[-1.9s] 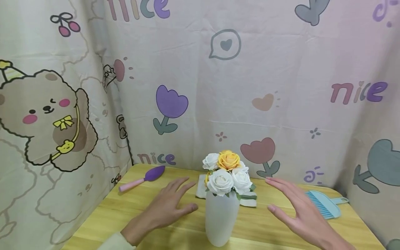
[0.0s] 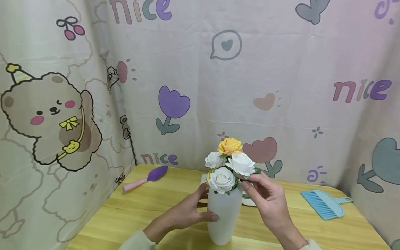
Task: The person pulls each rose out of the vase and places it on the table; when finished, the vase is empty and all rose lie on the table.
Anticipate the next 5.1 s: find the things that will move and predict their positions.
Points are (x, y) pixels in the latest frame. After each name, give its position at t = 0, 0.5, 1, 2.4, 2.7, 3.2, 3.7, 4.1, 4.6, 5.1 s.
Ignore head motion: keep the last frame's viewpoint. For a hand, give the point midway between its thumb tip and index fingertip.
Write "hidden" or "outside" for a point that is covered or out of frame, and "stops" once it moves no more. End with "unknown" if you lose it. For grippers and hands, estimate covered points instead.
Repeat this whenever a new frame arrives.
white rose: (241, 165) (241, 163) (237, 164) (307, 120) (283, 136) (288, 130) (274, 140) (275, 141) (278, 144) (287, 132)
yellow rose: (230, 147) (231, 144) (229, 144) (269, 128) (249, 138) (249, 133) (241, 150) (240, 153) (240, 139) (251, 137)
right hand: (238, 185) (235, 180) (233, 179) (280, 138) (261, 147) (261, 145) (266, 150) (252, 160) (255, 161) (265, 146)

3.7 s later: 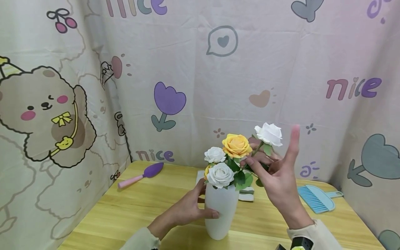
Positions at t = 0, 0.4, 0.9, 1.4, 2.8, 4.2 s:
white rose: (269, 135) (270, 137) (272, 140) (280, 128) (284, 126) (318, 93)
yellow rose: (237, 146) (236, 149) (236, 135) (246, 133) (244, 139) (236, 155)
right hand: (261, 145) (247, 156) (250, 157) (260, 142) (257, 150) (291, 125)

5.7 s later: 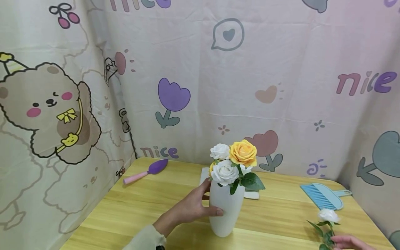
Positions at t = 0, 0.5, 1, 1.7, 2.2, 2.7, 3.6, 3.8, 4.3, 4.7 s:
yellow rose: (243, 153) (243, 153) (243, 153) (243, 153) (240, 153) (251, 142) (305, 97) (354, 81) (339, 129) (307, 178)

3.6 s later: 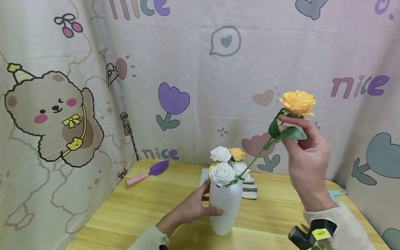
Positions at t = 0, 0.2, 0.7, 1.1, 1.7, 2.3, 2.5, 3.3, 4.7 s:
yellow rose: (296, 105) (341, 90) (330, 133) (301, 179) (288, 212) stops
white rose: (241, 170) (241, 170) (241, 170) (241, 170) (241, 170) (241, 170) (241, 170) (237, 169) (255, 140)
right hand: (281, 124) (312, 113) (324, 155) (301, 197) (289, 231) (290, 230) (295, 218) (241, 186) (243, 157)

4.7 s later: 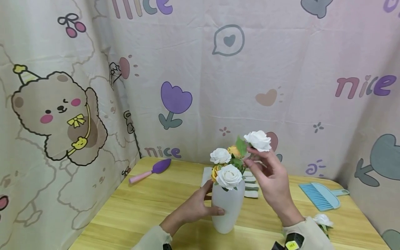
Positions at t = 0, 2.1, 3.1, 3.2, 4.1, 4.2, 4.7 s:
white rose: (258, 142) hidden (349, 232) stops
yellow rose: (234, 151) (234, 151) (234, 151) (234, 151) (234, 151) (234, 160) (247, 144)

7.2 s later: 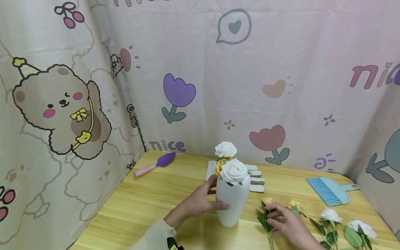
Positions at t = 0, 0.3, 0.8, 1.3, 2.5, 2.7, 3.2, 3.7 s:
yellow rose: (268, 205) (269, 205) (261, 218) stops
white rose: (226, 149) (226, 149) (226, 149) (226, 149) (232, 149) (234, 149) (240, 140) (244, 146)
left hand: (224, 190) (224, 190) (224, 190) (223, 190) (220, 160) (219, 161) (218, 149) (221, 167)
right hand: (263, 217) (261, 216) (263, 193) (237, 182) stops

